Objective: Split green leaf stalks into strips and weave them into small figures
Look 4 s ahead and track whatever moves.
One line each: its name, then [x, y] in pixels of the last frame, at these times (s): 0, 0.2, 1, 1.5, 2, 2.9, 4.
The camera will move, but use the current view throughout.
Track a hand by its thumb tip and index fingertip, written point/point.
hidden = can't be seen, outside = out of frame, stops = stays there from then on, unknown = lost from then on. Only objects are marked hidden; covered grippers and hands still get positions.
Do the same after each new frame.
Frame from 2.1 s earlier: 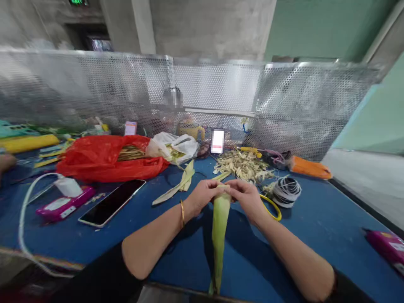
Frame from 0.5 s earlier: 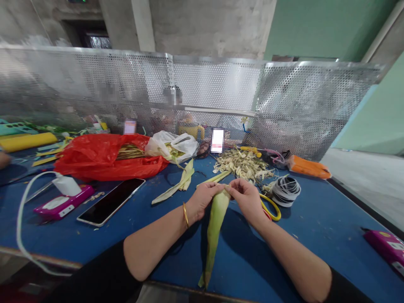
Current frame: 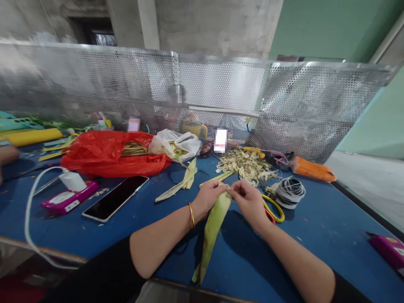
broad green husk leaf: [213, 227] [212, 226] [212, 224] [213, 221] [214, 218] [215, 207] [226, 211]
thin green leaf strip: hidden hidden hidden hidden hidden [236, 187] [253, 211]
left hand: [232, 186]/[224, 192] [230, 184]/[223, 190] [229, 184]/[225, 191] [230, 186]/[225, 193] [227, 184]/[225, 191] [220, 180]/[215, 189] [230, 185]/[230, 188]
right hand: [229, 189]/[232, 194] [227, 190]/[231, 190] [226, 190]/[230, 195] [226, 190]/[229, 194] [224, 191]/[229, 196] [231, 192]/[232, 199] [236, 182]/[240, 186]

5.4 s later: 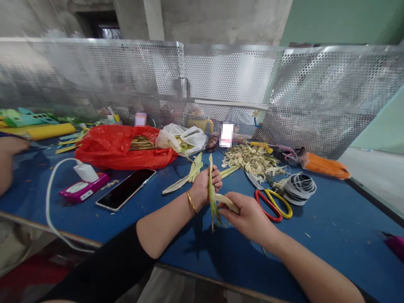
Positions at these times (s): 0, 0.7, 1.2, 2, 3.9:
broad green husk leaf: [212, 194] [222, 183] [235, 182] [274, 163] [270, 163]
tapered green leaf strip: hidden hidden hidden [222, 160] [232, 209]
thin green leaf strip: [228, 202] [234, 195] hidden hidden hidden
left hand: [217, 168]/[214, 168] [214, 161]/[224, 170] [238, 182]/[236, 182] [215, 167]/[215, 164] [233, 169]/[228, 177]
right hand: [221, 210]/[223, 213] [229, 199]/[231, 203] [247, 188]/[239, 190] [290, 162]/[292, 159] [258, 170]/[258, 175]

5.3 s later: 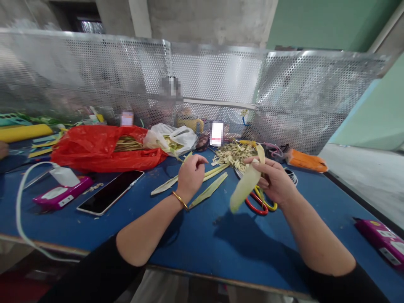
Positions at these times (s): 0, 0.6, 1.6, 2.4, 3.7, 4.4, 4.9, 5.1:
broad green husk leaf: [245, 187] [235, 209] [235, 211] [232, 209] [204, 174] [223, 212] [208, 202] [207, 205]
thin green leaf strip: hidden hidden hidden hidden hidden hidden [251, 208] [241, 213]
left hand: [204, 165]/[210, 165] [233, 186]/[230, 188] [230, 181]/[229, 184] [229, 178]/[226, 183] [199, 159]/[200, 161] [234, 179]/[233, 186] [224, 170]/[226, 177] [231, 174]/[226, 183]
right hand: [251, 164]/[245, 164] [230, 180]/[234, 181] [229, 179]/[232, 182] [227, 179]/[231, 183] [265, 194]/[258, 196] [230, 181]/[235, 184] [236, 174]/[233, 178] [226, 180]/[224, 188]

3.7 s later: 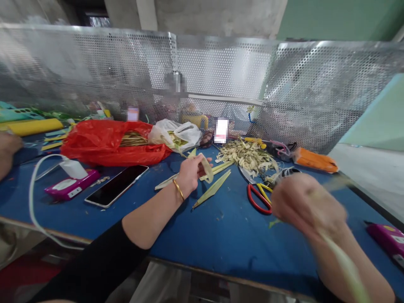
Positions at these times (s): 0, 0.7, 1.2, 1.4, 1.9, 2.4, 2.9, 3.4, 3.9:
broad green husk leaf: [207, 171] [226, 210] [211, 199] [210, 202] [193, 182] [174, 147] [176, 173] [202, 192] [203, 193]
long pale husk leaf: [166, 182] [166, 182] [166, 182] [166, 182] [170, 180] [173, 178] [198, 171] [221, 180] [225, 182]
thin green leaf strip: hidden hidden [257, 209] [248, 214] [252, 197] [233, 176] [241, 194] [243, 206] [239, 195]
left hand: [203, 156]/[203, 158] [238, 176]/[237, 184] [229, 168]/[230, 174] [235, 172]/[230, 180] [215, 156]/[216, 160] [189, 163]/[184, 163] [199, 155]/[196, 159] [224, 166]/[219, 168] [228, 170]/[221, 171]
right hand: [273, 194]/[264, 195] [234, 179]/[239, 182] [241, 172]/[237, 176] [230, 177]/[227, 185] [241, 171]/[241, 167] [220, 196]/[214, 187] [225, 184]/[222, 180] [220, 187]/[222, 184] [225, 185]/[227, 184]

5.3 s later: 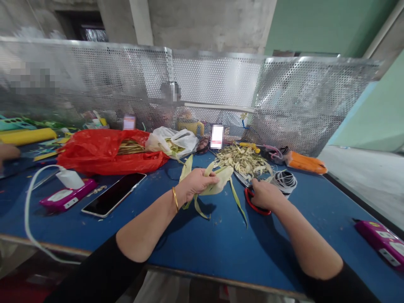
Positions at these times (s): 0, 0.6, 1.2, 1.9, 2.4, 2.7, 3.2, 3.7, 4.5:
broad green husk leaf: [196, 199] [195, 192] [193, 195] [197, 195] [205, 209] stops
long pale husk leaf: [218, 181] [210, 171] [207, 177] [212, 173] [227, 193] [227, 200] [227, 204] stops
red and yellow scissors: [253, 194] [253, 175] [248, 188] [250, 195] [269, 185] stops
left hand: [222, 181]/[216, 180] [216, 169]/[211, 170] [216, 174]/[214, 175] [219, 169]/[213, 169] [230, 178]/[224, 182] [231, 181]/[226, 185] [231, 183]/[226, 188] [229, 179]/[224, 184] [231, 181]/[228, 186]
right hand: [254, 198]/[252, 188] [247, 179]/[246, 170] [239, 192]/[235, 186] [249, 190]/[251, 188] [228, 186]/[232, 189] [229, 183]/[232, 184] [231, 186]/[234, 189] stops

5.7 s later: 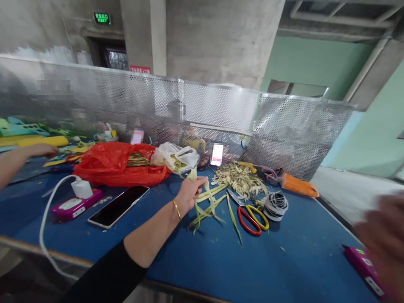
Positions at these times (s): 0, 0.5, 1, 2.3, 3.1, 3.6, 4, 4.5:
broad green husk leaf: [197, 207] [203, 205] [210, 217] [219, 226] [211, 226] stops
long pale husk leaf: hidden [233, 212] [232, 209] [237, 234] hidden hidden hidden hidden
left hand: [211, 177]/[206, 180] [215, 173]/[215, 179] [229, 189]/[224, 197] [237, 198]/[233, 208] [234, 197]/[232, 210] [232, 200]/[235, 210] [232, 203]/[235, 214] [230, 198]/[232, 210]

